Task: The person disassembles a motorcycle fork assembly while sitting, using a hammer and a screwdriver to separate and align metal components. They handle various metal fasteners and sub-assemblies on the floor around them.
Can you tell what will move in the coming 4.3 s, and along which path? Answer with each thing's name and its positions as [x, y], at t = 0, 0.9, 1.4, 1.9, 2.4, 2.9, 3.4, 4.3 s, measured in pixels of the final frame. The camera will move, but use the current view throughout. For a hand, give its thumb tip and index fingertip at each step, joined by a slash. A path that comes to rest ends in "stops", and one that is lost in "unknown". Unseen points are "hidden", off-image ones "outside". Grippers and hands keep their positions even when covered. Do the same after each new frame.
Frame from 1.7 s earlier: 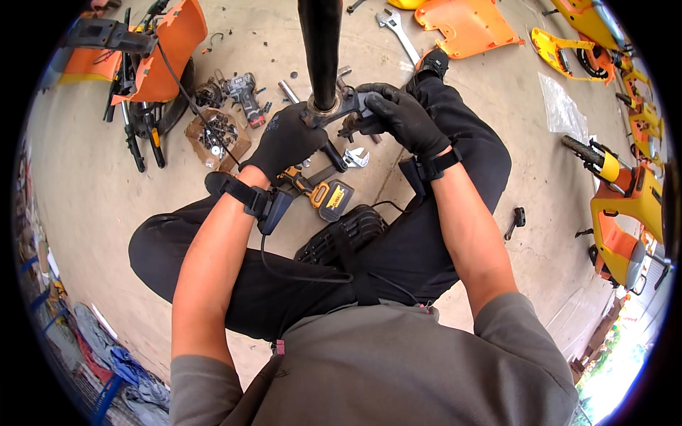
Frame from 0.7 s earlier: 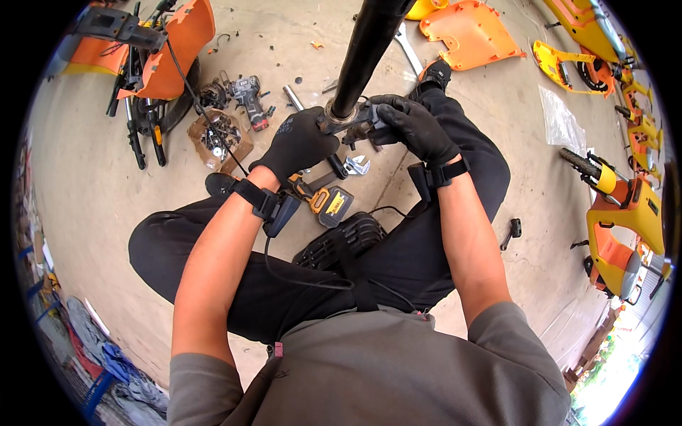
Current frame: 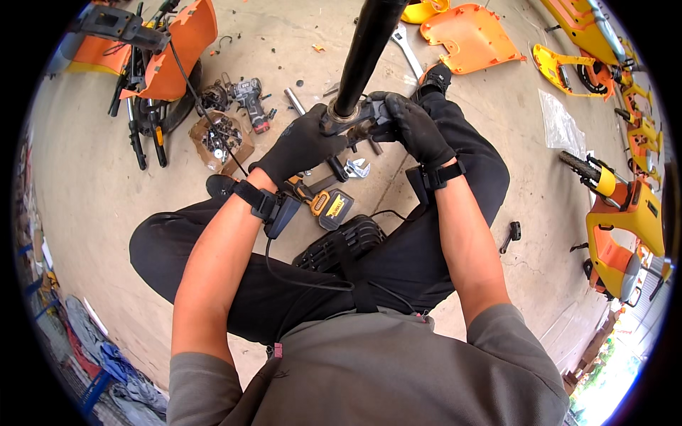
black fork crown with steerer tube: [347, 101] [359, 95] [389, 91] [421, 97] [451, 100] [441, 90] [413, 68] [406, 80]
black and chrome fork leg: [335, 165] [335, 165] [335, 165] [335, 165] [309, 126] [303, 124] [297, 123] [321, 155]
black and chrome fork leg: [359, 133] [359, 133] [369, 130] [345, 134] [367, 128] [355, 122] [371, 125] [378, 130]
left hand: [342, 140]/[340, 120] [321, 120]/[328, 117] [338, 111]/[345, 109] [306, 139]/[304, 150] [325, 130]/[311, 139] [318, 123]/[312, 128] [317, 123]/[310, 121] [322, 170]/[313, 158]
right hand: [392, 96]/[371, 99] [398, 96]/[377, 95] [389, 130]/[395, 90] [402, 129]/[407, 113] [415, 134]/[421, 117] [408, 123]/[415, 116] [401, 109]/[408, 99] [402, 119]/[404, 94]

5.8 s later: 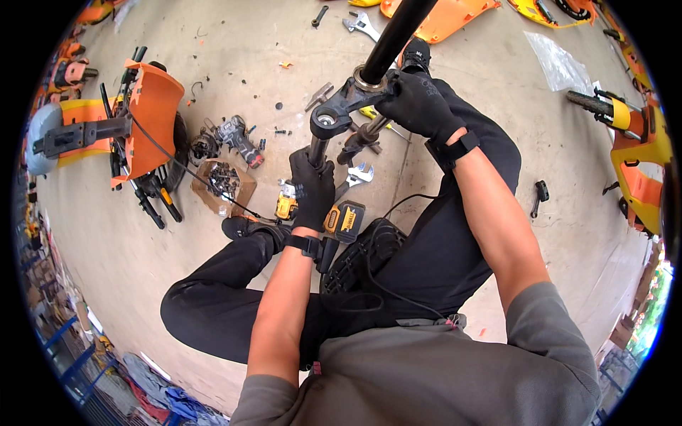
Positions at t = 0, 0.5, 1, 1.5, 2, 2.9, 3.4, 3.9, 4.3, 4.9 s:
black fork crown with steerer tube: [373, 70] [351, 75] [314, 85] [298, 86] [302, 86] [310, 89] [307, 91] [311, 90] [321, 87] [337, 78]
black and chrome fork leg: [317, 160] [310, 155] [303, 155] [296, 156] [299, 158] [302, 159] [301, 160] [301, 158] [308, 160] [311, 160]
black and chrome fork leg: [365, 135] [351, 132] [347, 136] [351, 145] [350, 144] [349, 145] [347, 145] [348, 142] [344, 140] [341, 141]
left hand: [328, 163]/[314, 155] [324, 160]/[309, 146] [318, 159]/[306, 150] [304, 173]/[297, 154] [308, 170]/[301, 162] [316, 167]/[309, 164] [304, 173]/[295, 158] [314, 168]/[306, 151] [313, 182]/[304, 166] [317, 176]/[308, 143]
right hand: [382, 102]/[390, 94] [366, 101]/[371, 88] [343, 105]/[350, 91] [335, 111]/[345, 97] [335, 109]/[346, 93] [335, 113]/[346, 95] [333, 110]/[346, 100] [339, 112]/[350, 98] [338, 115]/[351, 96] [344, 113]/[357, 96]

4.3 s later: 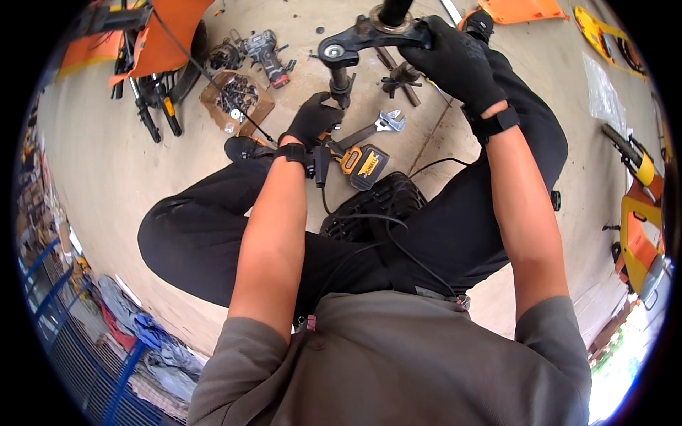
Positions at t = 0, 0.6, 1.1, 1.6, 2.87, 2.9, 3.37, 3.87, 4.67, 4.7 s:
black fork crown with steerer tube: [393, 14] [413, 12] [415, 12] [413, 13] [421, 20] [407, 22] [408, 21] [396, 28] [402, 41] [398, 40]
black and chrome fork leg: [341, 91] [345, 91] [347, 88] [347, 87] [356, 69] [344, 75] [345, 76] [341, 83] stops
black and chrome fork leg: [402, 77] [396, 77] [392, 76] [393, 75] [420, 72] [409, 74] [410, 71] [408, 73] [413, 83] [412, 84]
left hand: [341, 114]/[334, 96] [348, 109]/[347, 73] [352, 114]/[350, 86] [360, 106]/[348, 88] [360, 76]/[351, 73] [359, 75]/[350, 73] [358, 78]/[352, 71] [355, 82]/[349, 78] [355, 90]/[352, 86] [354, 91]/[352, 87]
right hand: [405, 48]/[423, 35] [411, 49]/[427, 38] [412, 47]/[426, 35] [412, 47]/[429, 37] [394, 89]/[397, 77] [392, 89]/[396, 80] [389, 75]/[405, 74] [391, 83]/[397, 82] [392, 94]/[400, 93] [392, 94]/[401, 91]

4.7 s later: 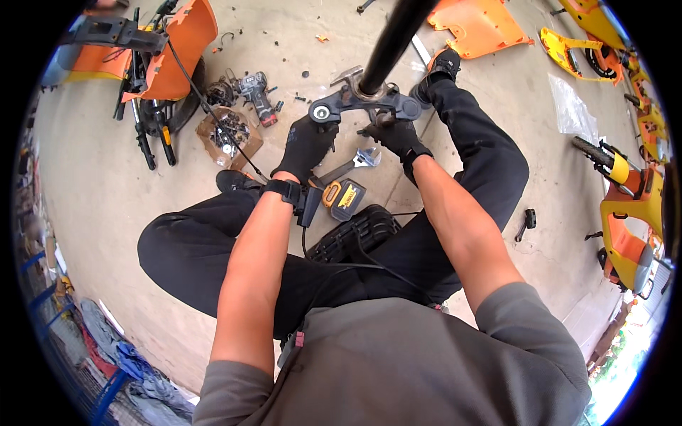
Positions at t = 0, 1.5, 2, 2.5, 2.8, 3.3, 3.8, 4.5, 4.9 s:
black fork crown with steerer tube: [371, 82] [356, 70] [381, 75] [377, 69] [379, 68] [363, 64] [367, 64] [376, 62] [383, 62]
left hand: [333, 128]/[330, 125] [331, 120]/[325, 120] [339, 117]/[329, 111] [330, 116]/[327, 72] [342, 106]/[338, 75] [329, 104]/[326, 77] [333, 107]/[329, 79] [338, 105]/[331, 75] [341, 102]/[335, 72]
right hand: [366, 132]/[374, 129] [386, 121]/[387, 95] [394, 126]/[404, 109] [395, 123]/[400, 101] [391, 121]/[394, 75] [379, 112]/[382, 70] [382, 114]/[383, 72] [388, 113]/[388, 71] [393, 113]/[397, 71]

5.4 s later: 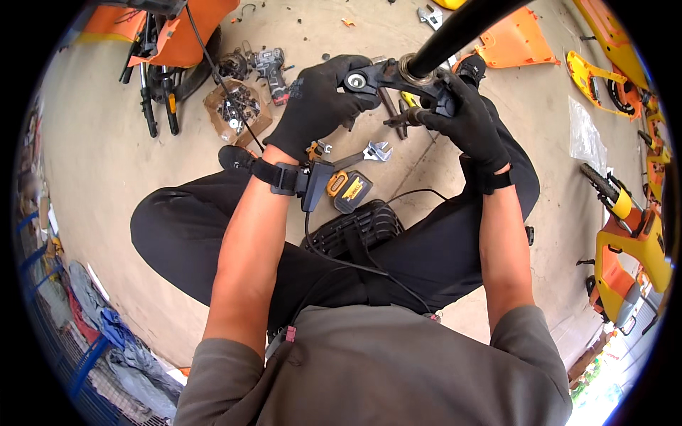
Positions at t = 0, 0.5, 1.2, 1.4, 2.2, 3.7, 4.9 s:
black fork crown with steerer tube: [420, 64] [405, 63] [410, 54] [403, 56] [351, 49] [367, 69] [343, 64]
black and chrome fork leg: [351, 117] [345, 119] [336, 118] [337, 116] [324, 106] [333, 106] [341, 117]
black and chrome fork leg: [407, 117] [400, 119] [397, 115] [396, 118] [382, 128] [385, 137] [397, 106]
left hand: [371, 100]/[367, 66] [359, 100]/[358, 68] [357, 92]/[355, 58] [359, 85]/[355, 56] [309, 74]/[311, 48] [329, 56]/[329, 46] [320, 73]/[341, 78]
right hand: [420, 117]/[427, 71] [412, 112]/[415, 72] [411, 109]/[418, 65] [410, 99]/[418, 59] [370, 117]/[370, 69] [384, 115]/[377, 99] [389, 69]/[381, 62]

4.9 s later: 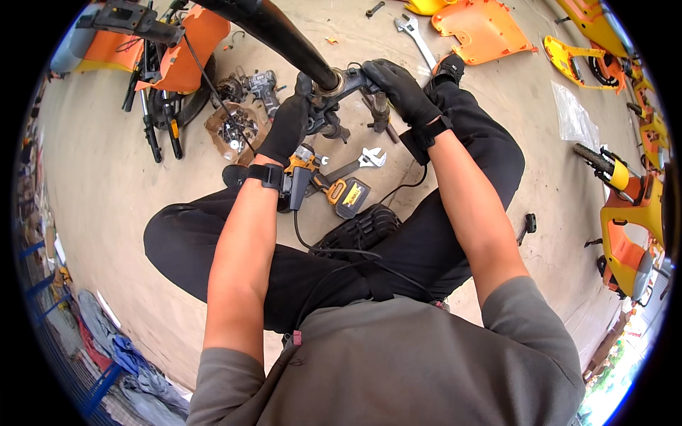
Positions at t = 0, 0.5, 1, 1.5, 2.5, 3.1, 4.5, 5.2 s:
black fork crown with steerer tube: [326, 78] [330, 72] [347, 70] [326, 73] [306, 61] [300, 61] [279, 70] [281, 66]
black and chrome fork leg: [330, 126] [331, 134] [343, 138] [329, 128] [318, 122] [310, 125] [309, 107] [310, 127]
black and chrome fork leg: [379, 110] [381, 108] [390, 109] [384, 112] [398, 113] [378, 102] [388, 99] [388, 99]
hammer: [370, 104] [370, 104] [370, 104] [370, 104] [370, 104] [370, 104] [364, 104] [350, 49]
left hand: [307, 88]/[327, 91] [302, 71]/[336, 97] [341, 77]/[351, 99] [323, 78]/[330, 97] [311, 70]/[314, 91] [306, 70]/[310, 91] [288, 79]/[296, 88] [296, 82]/[295, 85]
right hand: [367, 76]/[360, 71] [374, 69]/[367, 70] [388, 68]/[379, 69] [375, 64]/[365, 74] [403, 78]/[402, 75] [411, 105]/[406, 105] [371, 133]/[379, 127] [323, 93]/[330, 83]

